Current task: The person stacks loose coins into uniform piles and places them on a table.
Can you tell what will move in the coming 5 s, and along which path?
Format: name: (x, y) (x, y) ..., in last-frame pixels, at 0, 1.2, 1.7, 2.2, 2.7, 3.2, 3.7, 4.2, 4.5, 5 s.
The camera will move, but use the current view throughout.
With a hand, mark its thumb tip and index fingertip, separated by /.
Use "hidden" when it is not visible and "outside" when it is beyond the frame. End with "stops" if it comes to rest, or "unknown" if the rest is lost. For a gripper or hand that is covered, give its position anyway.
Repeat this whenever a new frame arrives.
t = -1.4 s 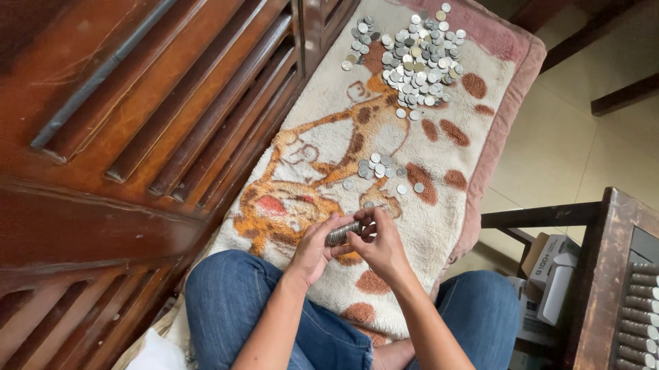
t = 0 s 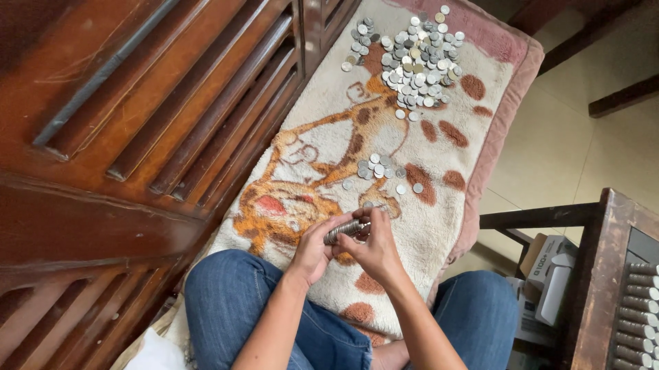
stack of silver coins: (344, 231) (344, 229) (343, 229) (347, 224) (477, 305) outside outside outside outside outside
left hand: (333, 216)/(350, 215) (335, 221)/(353, 214) (330, 219)/(354, 213) (343, 230)/(351, 210) (352, 242)/(370, 227) (334, 239)/(348, 225) (327, 237)/(340, 225) (324, 239)/(338, 226) (323, 237)/(337, 224) (318, 226)/(329, 214)
right hand: (339, 239)/(357, 215) (336, 238)/(358, 214) (336, 240)/(358, 211) (343, 236)/(357, 207) (492, 317)/(472, 285) outside outside outside outside outside

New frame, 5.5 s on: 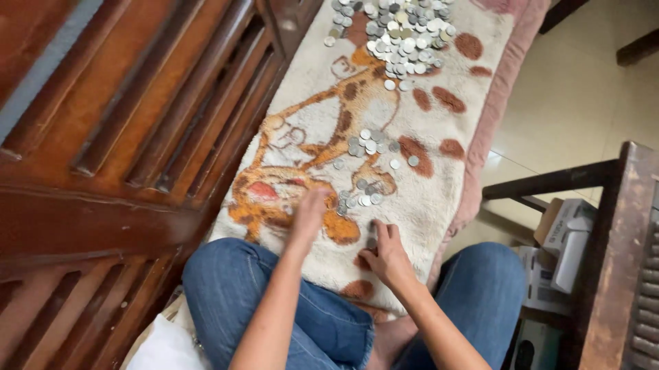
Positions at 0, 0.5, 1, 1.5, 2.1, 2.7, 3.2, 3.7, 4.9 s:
stack of silver coins: hidden hidden hidden (332, 215) (322, 205) (318, 203) (328, 206) (331, 202) (341, 210)
left hand: (322, 194)/(334, 192) (368, 206)/(352, 198) (355, 218)/(354, 216) (333, 202)/(340, 200) (320, 190)/(330, 185) (314, 187)/(318, 182) (326, 192)/(333, 186) (331, 187)/(334, 179) (345, 194)/(347, 188)
right hand: (362, 255)/(375, 221) (382, 218)/(378, 218) (354, 192)/(370, 186) (341, 235)/(349, 228) (376, 205)/(368, 204) (336, 249)/(339, 224) (354, 189)/(353, 174) (377, 146)/(396, 125) (342, 208)/(346, 190)

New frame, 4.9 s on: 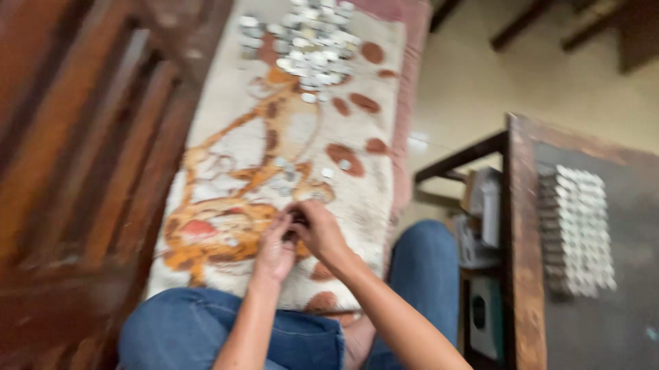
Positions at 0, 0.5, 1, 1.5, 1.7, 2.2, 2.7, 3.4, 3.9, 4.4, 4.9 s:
left hand: (290, 214)/(290, 207) (277, 214)/(281, 211) (295, 214)/(298, 205) (278, 206)/(295, 205) (280, 205)/(296, 206) (283, 207)/(298, 207) (282, 207)/(297, 205) (284, 209)/(298, 206) (281, 207)/(298, 205) (277, 206)/(296, 205) (273, 206)/(295, 204)
right hand: (289, 229)/(288, 210) (286, 215)/(283, 203) (306, 219)/(298, 199) (301, 217)/(298, 203) (299, 220)/(298, 204) (298, 222)/(300, 205) (298, 224)/(300, 205) (297, 223)/(303, 204) (294, 228)/(302, 205) (291, 228)/(301, 203) (287, 229)/(299, 203)

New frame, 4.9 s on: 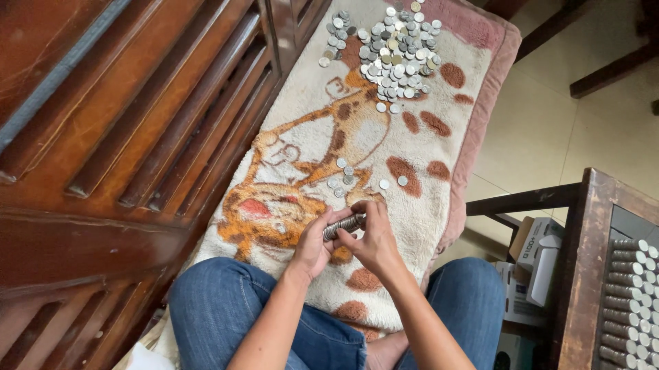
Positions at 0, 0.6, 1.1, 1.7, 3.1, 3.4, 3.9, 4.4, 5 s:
stack of silver coins: (344, 226) (344, 225) (344, 224) (333, 221) outside outside outside hidden hidden
left hand: (332, 206)/(350, 209) (332, 206)/(352, 209) (327, 206)/(350, 209) (333, 215)/(341, 204) (304, 222)/(311, 207) (302, 221)/(311, 205) (303, 222)/(310, 207) (295, 205)/(299, 199) (351, 198)/(328, 170)
right hand: (339, 232)/(355, 209) (338, 232)/(355, 208) (334, 233)/(355, 206) (331, 229)/(343, 203) outside outside outside outside (373, 188)/(366, 180)

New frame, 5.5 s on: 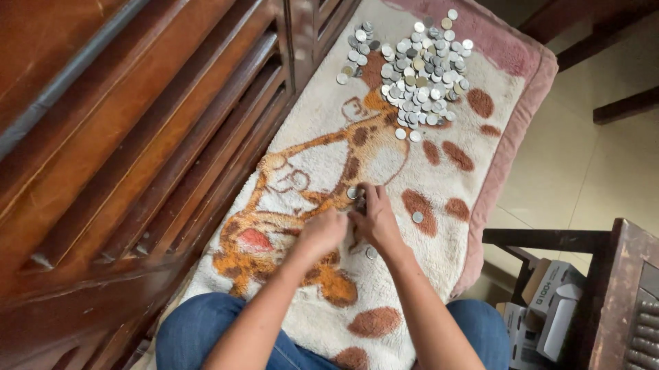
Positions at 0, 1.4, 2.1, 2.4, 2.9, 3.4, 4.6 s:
short stack of silver coins: hidden (308, 220) (319, 225) (318, 221) (327, 223) (340, 232) (356, 235)
left hand: (343, 227)/(341, 235) (306, 199)/(315, 207) (322, 210)/(330, 203) (319, 202)/(331, 202) (329, 205)/(338, 212) (345, 213)/(356, 213) (359, 221)/(373, 215)
right hand: (351, 216)/(359, 188) (350, 245)/(353, 239) (395, 219)/(400, 216) (379, 227)/(386, 222) (363, 263)/(366, 246) (352, 227)/(362, 225) (381, 240)/(378, 227)

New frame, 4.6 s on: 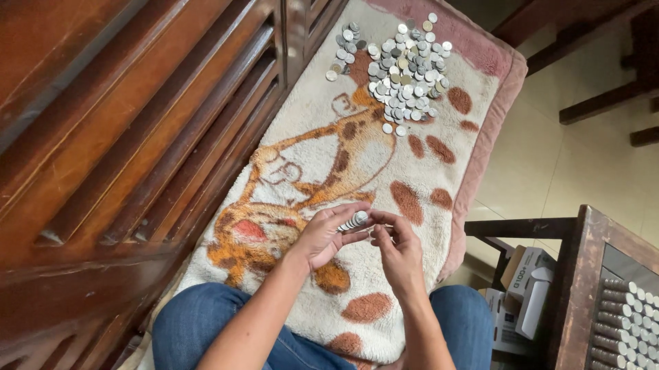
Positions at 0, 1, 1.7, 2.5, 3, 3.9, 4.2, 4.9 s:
short stack of silver coins: (353, 221) (352, 220) (354, 219) (345, 219) (312, 156) (297, 132) stops
handful of loose coins: (347, 47) (347, 47) (347, 47) (347, 47) (347, 47) (352, 33) (349, 34) (341, 58)
left hand: (355, 208)/(368, 202) (343, 195)/(369, 201) (341, 195)/(369, 199) (338, 208)/(351, 207) (285, 166)/(282, 151) (283, 176)/(285, 170) stops
right hand: (376, 225)/(373, 213) (353, 226)/(373, 207) (345, 227)/(373, 206) (339, 222)/(342, 205) (312, 151)/(313, 147) (337, 54)/(337, 50) (343, 14)/(353, 6) (321, 51)/(336, 51)

